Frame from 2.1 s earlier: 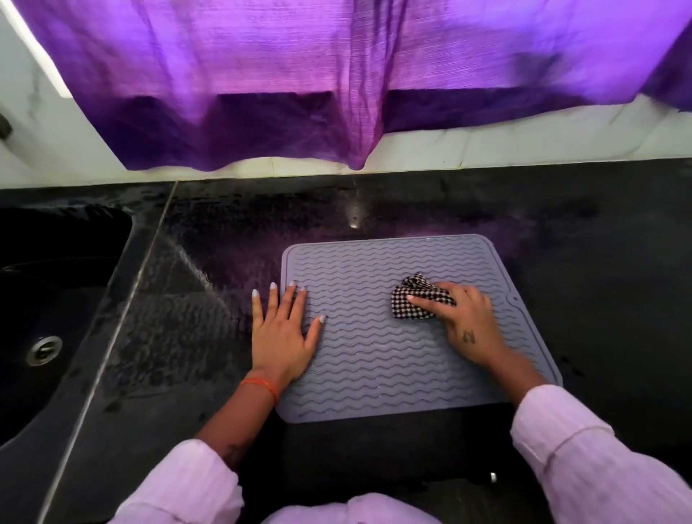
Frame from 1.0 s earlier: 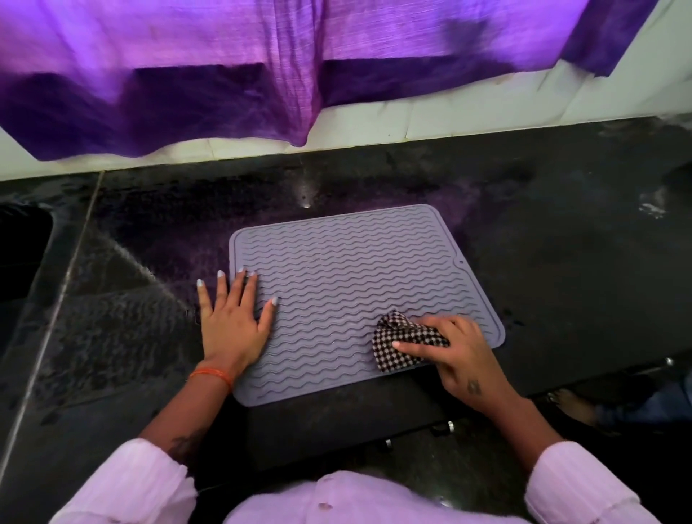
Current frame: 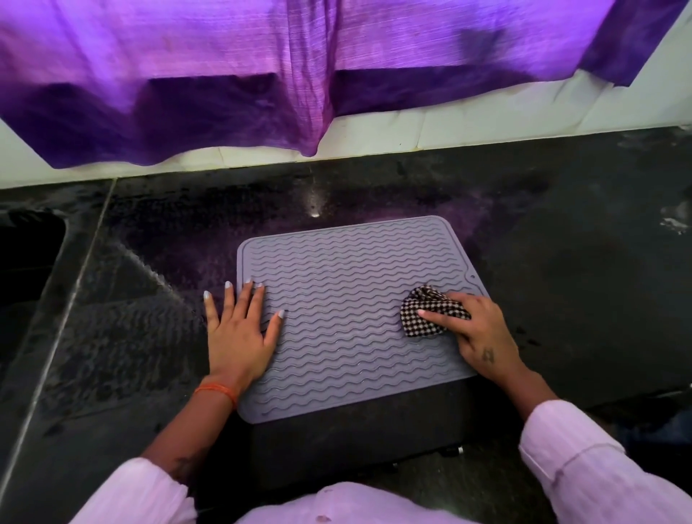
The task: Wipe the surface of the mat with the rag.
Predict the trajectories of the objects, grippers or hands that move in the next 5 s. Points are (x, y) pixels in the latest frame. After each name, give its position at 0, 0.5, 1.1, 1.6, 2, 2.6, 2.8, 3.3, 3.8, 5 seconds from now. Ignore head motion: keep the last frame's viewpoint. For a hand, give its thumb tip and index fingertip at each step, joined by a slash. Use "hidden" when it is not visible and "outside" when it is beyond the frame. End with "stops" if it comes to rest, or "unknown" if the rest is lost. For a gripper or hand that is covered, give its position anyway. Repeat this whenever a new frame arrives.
black and white checkered rag: (429, 312) (422, 272) (409, 236) (426, 217) (440, 232) (463, 268) (467, 284) (441, 331) (356, 351) (259, 358)
left hand: (283, 310)/(259, 280) (283, 308)/(260, 280) (283, 309)/(261, 282) (282, 308)/(260, 282) (282, 309)/(260, 283) (282, 309)/(259, 280) (284, 310)/(260, 282) (257, 311)/(235, 284) (235, 327)/(215, 306) (237, 326)/(199, 298)
right hand: (458, 321)/(427, 306) (454, 281)/(422, 265) (435, 254)/(407, 232) (441, 234)/(427, 210) (451, 252)/(445, 224) (474, 292)/(467, 261) (477, 310)/(469, 278) (450, 368)/(442, 326) (376, 384)/(356, 346) (292, 352)/(244, 359)

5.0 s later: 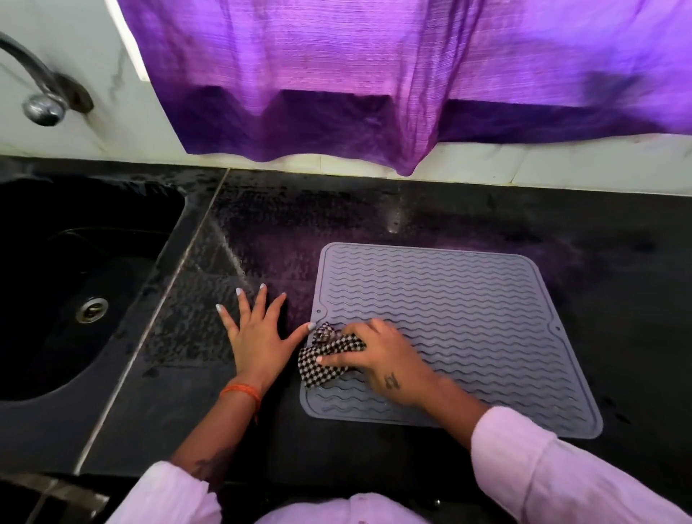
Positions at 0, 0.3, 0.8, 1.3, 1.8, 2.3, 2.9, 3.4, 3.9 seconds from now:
black and white checkered rag: (328, 355) (337, 317) (369, 273) (385, 278) (324, 305) (315, 274) (399, 231) (520, 252) (369, 240)
right hand: (357, 358)/(315, 353) (366, 322)/(327, 313) (376, 269)/(370, 245) (372, 284)/(380, 267) (330, 331)/(326, 285) (325, 288)/(314, 270) (400, 236)/(406, 219) (507, 264)/(524, 251) (367, 257)/(367, 230)

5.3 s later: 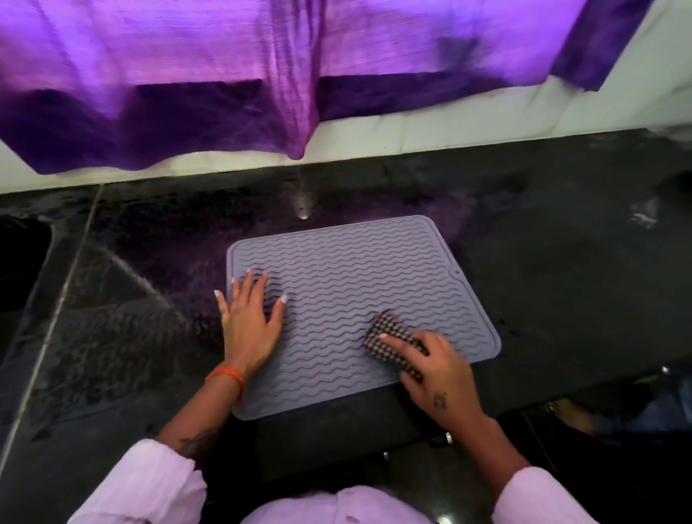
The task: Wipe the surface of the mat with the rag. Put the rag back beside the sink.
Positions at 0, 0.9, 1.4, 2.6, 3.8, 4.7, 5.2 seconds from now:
black and white checkered rag: (391, 340) (439, 237) (387, 228) (105, 339) outside outside outside
left hand: (282, 294)/(265, 269) (290, 305)/(269, 277) (289, 303)/(271, 279) (10, 340)/(36, 327) outside outside outside
right hand: (403, 378)/(386, 336) (440, 253)/(441, 228) (378, 233)/(381, 213) (48, 317)/(64, 325) outside outside outside

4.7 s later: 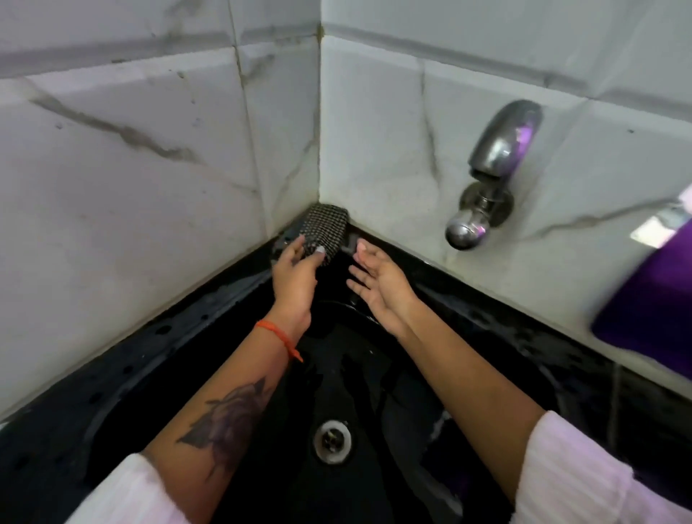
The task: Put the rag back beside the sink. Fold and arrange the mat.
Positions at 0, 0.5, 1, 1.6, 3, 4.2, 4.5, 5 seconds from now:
left hand: (323, 251)/(307, 235) (469, 434)/(445, 390) outside unknown
right hand: (354, 250)/(351, 239) (574, 467)/(522, 429) unknown

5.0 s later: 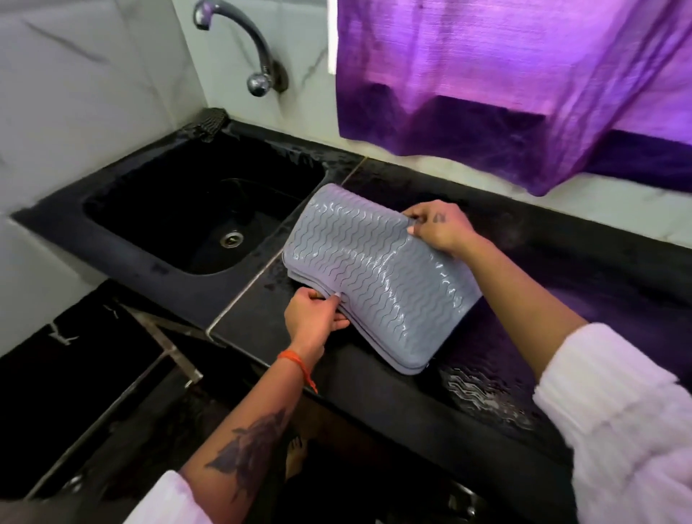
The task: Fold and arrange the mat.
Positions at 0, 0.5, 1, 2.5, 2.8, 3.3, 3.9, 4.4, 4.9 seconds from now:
gray wavy silicone mat: (378, 276) (369, 286) (363, 284) (384, 255) (382, 258) (378, 250) (373, 243) (374, 248) (369, 242)
left hand: (337, 294)/(327, 296) (299, 281)/(304, 286) (291, 232)/(319, 212) (349, 179)/(345, 184) (345, 190)/(340, 193) (321, 232)/(320, 220) (308, 230)/(309, 220) (303, 241)/(301, 237) (311, 232)/(308, 202)
right hand: (405, 227)/(399, 215) (423, 254)/(411, 243) (448, 315)/(437, 285) (461, 215)/(463, 228) (451, 231)/(460, 235) (419, 288)/(441, 273) (419, 277)/(440, 261) (416, 315)/(442, 298) (396, 289)/(431, 261)

